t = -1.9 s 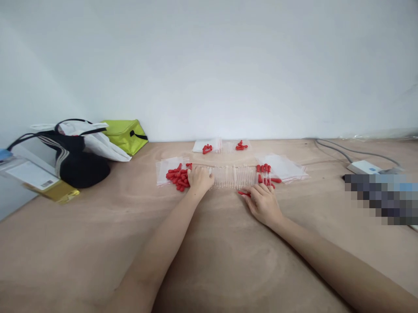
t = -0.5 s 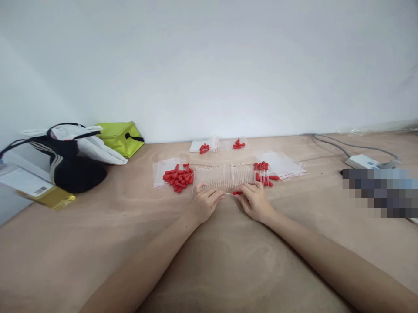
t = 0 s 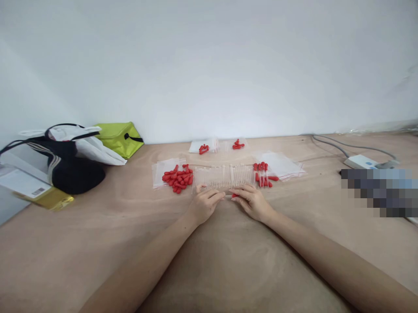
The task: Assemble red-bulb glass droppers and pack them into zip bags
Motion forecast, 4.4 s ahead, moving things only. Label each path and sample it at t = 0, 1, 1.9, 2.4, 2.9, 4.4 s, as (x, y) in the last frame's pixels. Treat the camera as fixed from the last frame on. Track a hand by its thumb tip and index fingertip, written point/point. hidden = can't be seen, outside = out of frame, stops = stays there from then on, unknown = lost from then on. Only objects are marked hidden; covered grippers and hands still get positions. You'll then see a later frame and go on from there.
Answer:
red rubber bulb: (236, 196) (237, 199) (238, 202) (243, 186) (267, 165) hidden
clear glass dropper tube: (225, 197) (225, 199) (226, 201) (230, 192) (269, 177) hidden
left hand: (220, 196)/(225, 197) (224, 198)/(228, 199) (224, 201)/(224, 204) (225, 195)/(228, 198) (226, 199)/(228, 196) (213, 184)/(212, 184)
right hand: (234, 198)/(228, 194) (233, 203)/(232, 201) (233, 204)/(233, 205) (236, 189)/(239, 184) (266, 157)/(268, 159) (260, 173)/(258, 169)

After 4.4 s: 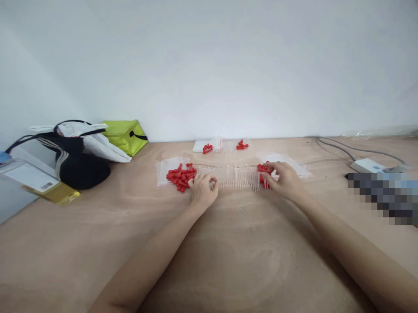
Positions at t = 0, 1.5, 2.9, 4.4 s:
red rubber bulb: (265, 181) (239, 192) (238, 195) (240, 198)
clear glass dropper tube: (210, 182) (227, 192) (228, 194) (228, 198)
left hand: (217, 183)/(216, 184) (220, 192)/(224, 193) (218, 194)/(228, 195) (225, 197)/(224, 201)
right hand: (265, 174)/(262, 169) (241, 194)/(236, 191) (238, 198)/(233, 196) (237, 201)/(236, 200)

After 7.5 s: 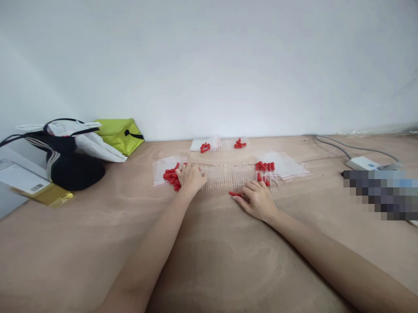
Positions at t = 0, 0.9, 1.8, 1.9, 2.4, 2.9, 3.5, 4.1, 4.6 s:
red rubber bulb: (234, 194) (234, 194) (240, 189) (238, 190) (236, 191) (237, 195) (237, 195) (240, 196) (242, 186)
clear glass dropper tube: (199, 177) (196, 179) (222, 187) (222, 189) (225, 192) (226, 196) (226, 196) (228, 197) (229, 191)
left hand: (205, 173)/(200, 173) (196, 171)/(189, 173) (221, 188)/(222, 189) (220, 192)/(224, 193) (222, 194)/(226, 193) (225, 197)/(228, 197) (226, 197)/(228, 197) (225, 198)/(224, 201) (227, 196)/(227, 196)
right hand: (236, 197)/(241, 198) (236, 196)/(240, 197) (243, 192)/(237, 186) (243, 193)/(234, 188) (240, 194)/(232, 191) (237, 197)/(231, 195) (235, 198)/(232, 196) (235, 200)/(235, 199) (236, 192)/(236, 185)

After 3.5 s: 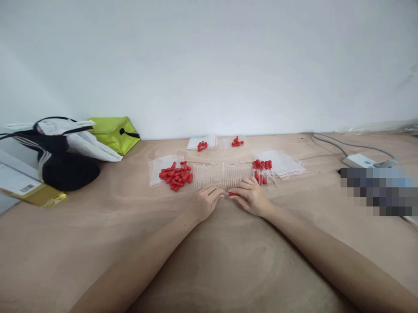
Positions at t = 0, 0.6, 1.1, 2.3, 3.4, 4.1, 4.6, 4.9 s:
red rubber bulb: (233, 194) (237, 195) (238, 185) (270, 164) stops
clear glass dropper tube: (223, 195) (224, 196) (226, 190) (274, 176) hidden (274, 176) stops
red rubber bulb: hidden hidden hidden hidden (258, 183) (236, 199) (238, 199) (237, 206)
clear glass dropper tube: hidden hidden hidden hidden hidden (220, 173) (221, 186) (218, 196)
left hand: (223, 196)/(225, 196) (221, 197)/(221, 200) (223, 195)/(224, 195) (221, 195)/(223, 194) (214, 182)/(211, 179) (231, 185)/(223, 165) (227, 203)/(224, 178) (220, 213)/(217, 186)
right hand: (232, 197)/(229, 195) (231, 199)/(232, 198) (232, 191)/(233, 184) (269, 165)/(271, 162) (263, 187)/(262, 190) (243, 205)/(238, 202) (245, 205)/(239, 202) (246, 205)/(240, 201)

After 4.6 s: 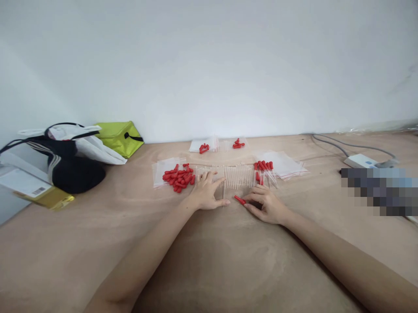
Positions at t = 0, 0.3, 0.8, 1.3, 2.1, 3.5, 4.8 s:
red rubber bulb: (240, 200) (239, 206) (235, 203) (234, 192) (235, 198) (238, 199) (276, 165)
clear glass dropper tube: (223, 187) (220, 197) (223, 197) (223, 194) (225, 199) (226, 200) (277, 179)
left hand: (229, 204)/(226, 180) (223, 213)/(219, 187) (221, 199)/(218, 200) (218, 195)/(217, 198) (222, 198)/(226, 200) (222, 198)/(222, 203) (225, 199)/(225, 201)
right hand: (247, 206)/(241, 203) (248, 205)/(242, 202) (236, 207)/(233, 205) (235, 194)/(229, 192) (235, 202)/(229, 199) (234, 201)/(232, 201) (270, 165)/(272, 164)

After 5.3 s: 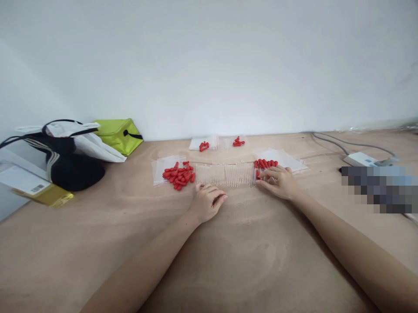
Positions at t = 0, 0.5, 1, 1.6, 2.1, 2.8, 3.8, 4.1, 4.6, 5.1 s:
red rubber bulb: (264, 178) (265, 180) (266, 180) (229, 196) (230, 196) (234, 191) (233, 197) (233, 197) (239, 193) (237, 197)
clear glass dropper tube: hidden hidden hidden (208, 171) (209, 168) (220, 192) (223, 197) (224, 197) (227, 193) (225, 197)
left hand: (225, 196)/(225, 199) (225, 197)/(225, 199) (213, 183)/(212, 184) (215, 165)/(210, 166) (212, 159)/(208, 161) (218, 195)/(224, 194) (223, 199)/(228, 198) (224, 198)/(228, 196) (220, 195)/(223, 195) (222, 198)/(224, 200)
right hand: (258, 183)/(260, 179) (265, 185)/(268, 181) (261, 182)/(261, 182) (235, 200)/(234, 199) (236, 199)/(231, 194) (236, 193)/(232, 193) (234, 200)/(228, 198) (233, 200)/(228, 199) (237, 194)/(235, 192) (234, 199)/(233, 199)

